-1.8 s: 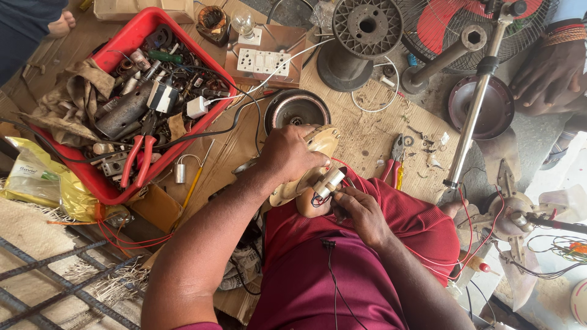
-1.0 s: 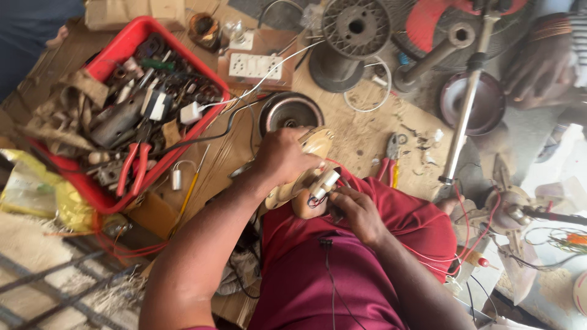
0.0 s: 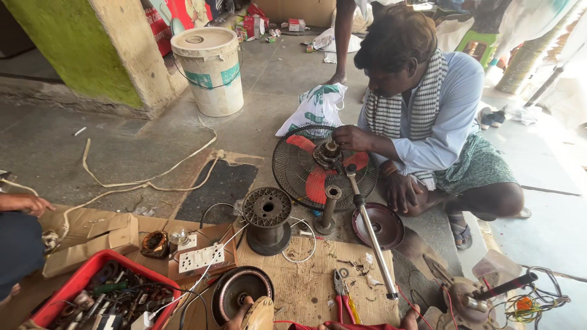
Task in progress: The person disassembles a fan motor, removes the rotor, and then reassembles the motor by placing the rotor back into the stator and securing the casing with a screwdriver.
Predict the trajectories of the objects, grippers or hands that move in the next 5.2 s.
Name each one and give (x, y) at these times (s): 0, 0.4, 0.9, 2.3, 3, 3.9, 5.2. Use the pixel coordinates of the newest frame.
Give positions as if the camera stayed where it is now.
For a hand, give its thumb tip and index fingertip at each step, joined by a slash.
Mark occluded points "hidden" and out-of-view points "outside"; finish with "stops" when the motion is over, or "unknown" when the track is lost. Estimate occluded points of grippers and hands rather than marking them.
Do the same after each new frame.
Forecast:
tan fan motor cover with stator and capacitor: (260, 316) (257, 315) (252, 315) (273, 301) (270, 304) (280, 307) (277, 306)
left hand: (267, 316)/(263, 301) (259, 319)/(255, 306) (250, 325)/(248, 316) (277, 299)/(270, 285) (275, 290)/(263, 296) (284, 301)/(274, 292) (283, 297)/(276, 297)
right hand: (317, 309)/(312, 316) (321, 314)/(317, 318) (321, 324)/(319, 326) (292, 314)/(283, 297) (305, 299)/(305, 289) outside outside/(289, 298)

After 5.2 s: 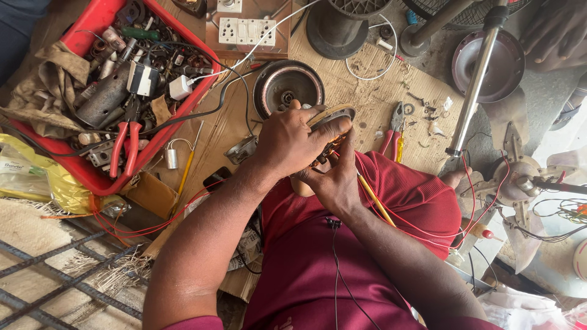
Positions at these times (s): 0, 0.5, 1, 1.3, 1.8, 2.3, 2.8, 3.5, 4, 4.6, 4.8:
tan fan motor cover with stator and capacitor: (328, 130) (329, 132) (331, 134) (338, 134) stops
left hand: (344, 127)/(330, 119) (332, 123)/(341, 99) (338, 117)/(341, 105) (349, 115)/(343, 115) (351, 117)/(345, 120) (351, 119)/(343, 121) (351, 118)/(342, 122) (353, 121)/(343, 124) (355, 122)/(340, 132) (356, 122)/(348, 121) (354, 121)/(346, 125)
right hand: (295, 166)/(342, 124) (290, 173)/(352, 121) (300, 168)/(345, 129) (311, 158)/(336, 130) (316, 154)/(330, 140) (316, 154)/(329, 139) (317, 154)/(330, 139) (317, 154)/(331, 141) (318, 154)/(331, 140) (318, 154)/(330, 140) (327, 147)/(325, 141)

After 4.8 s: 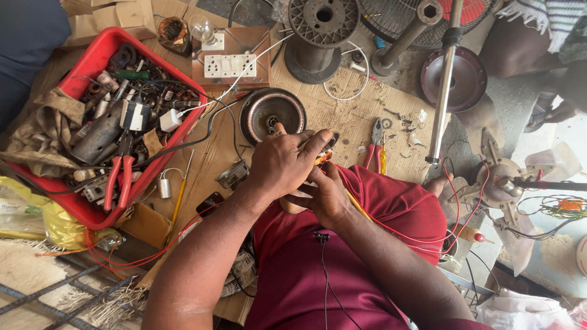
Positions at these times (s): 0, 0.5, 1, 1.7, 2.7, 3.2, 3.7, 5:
tan fan motor cover with stator and capacitor: (319, 151) (318, 153) (321, 151) (318, 148) (303, 201) (300, 195) (282, 215) hidden
left hand: (327, 137)/(322, 141) (327, 147)/(334, 128) (334, 137)/(321, 147) (335, 145)/(319, 146) (272, 188)/(278, 181) (284, 203)/(269, 176) (265, 211)/(261, 188) (295, 162)/(293, 150)
right hand: (308, 163)/(308, 158) (283, 191)/(336, 142) (332, 154)/(310, 166) (362, 148)/(342, 153) (335, 172)/(325, 165) (335, 171)/(329, 163) (368, 162)/(379, 171) (335, 166)/(333, 158)

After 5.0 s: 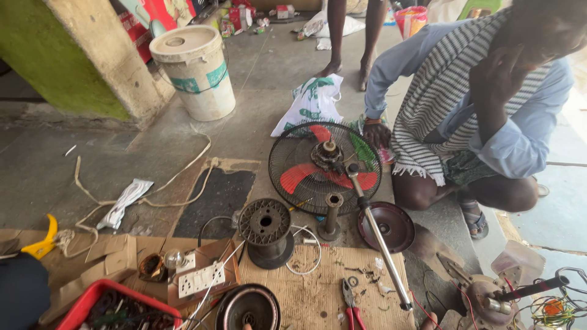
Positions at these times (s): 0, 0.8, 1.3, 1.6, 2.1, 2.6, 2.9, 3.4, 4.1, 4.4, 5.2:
small yellow screwdriver: hidden (295, 307) (289, 306) (293, 303) (307, 302) outside outside outside outside outside outside
left hand: (273, 329)/(269, 317) outside outside outside outside outside outside outside outside outside outside
right hand: (311, 319)/(309, 310) outside/(284, 320) (281, 318)/(287, 316) (285, 312)/(289, 313) (311, 312)/(310, 300) outside outside outside outside outside outside/(281, 328)

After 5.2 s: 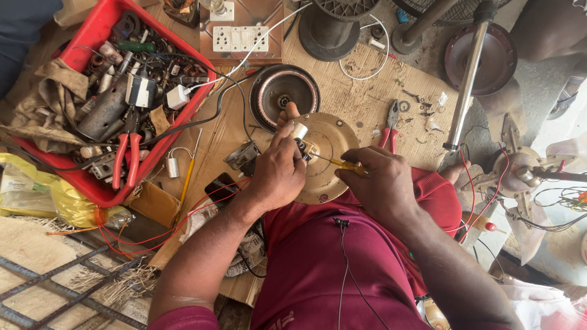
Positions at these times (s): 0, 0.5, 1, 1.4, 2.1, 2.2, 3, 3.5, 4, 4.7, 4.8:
left hand: (300, 161)/(295, 151) (311, 166)/(298, 163) (313, 158)/(305, 154) (312, 159)/(303, 155) (308, 158)/(299, 152) (308, 158)/(299, 151) (315, 166)/(303, 156) (310, 162)/(307, 146) (311, 161)/(306, 145) (307, 162)/(301, 151) (307, 162)/(301, 153)
right hand: (337, 174)/(345, 154) (346, 167)/(345, 162) (350, 176)/(352, 163) (346, 177)/(346, 163) (344, 161)/(348, 152) (343, 163)/(348, 165) (349, 172)/(352, 155) (351, 172)/(350, 160) (350, 170)/(345, 166) (343, 169)/(344, 173) (342, 168)/(346, 161)

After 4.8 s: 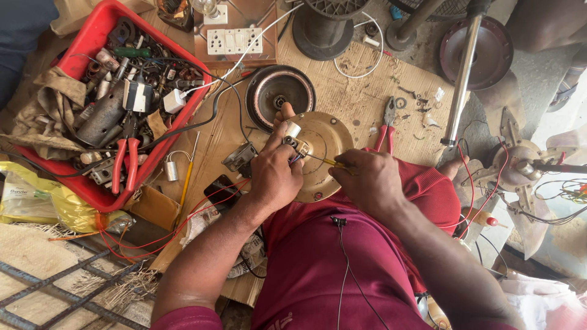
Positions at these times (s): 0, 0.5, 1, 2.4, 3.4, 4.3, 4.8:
small yellow screwdriver: (334, 163) (335, 166) hidden (289, 171) (297, 158) (370, 174) (362, 151)
left hand: (299, 163)/(293, 154) (296, 165)/(288, 156) (304, 168)/(300, 162) (266, 167)/(267, 164) (260, 157)/(264, 151) (229, 134)/(231, 134) (310, 156)/(283, 107)
right hand: (333, 168)/(337, 160) (330, 173)/(339, 158) (342, 189)/(340, 179) (275, 184)/(275, 151) (278, 165)/(273, 166) (364, 147)/(368, 132) (365, 159)/(363, 147)

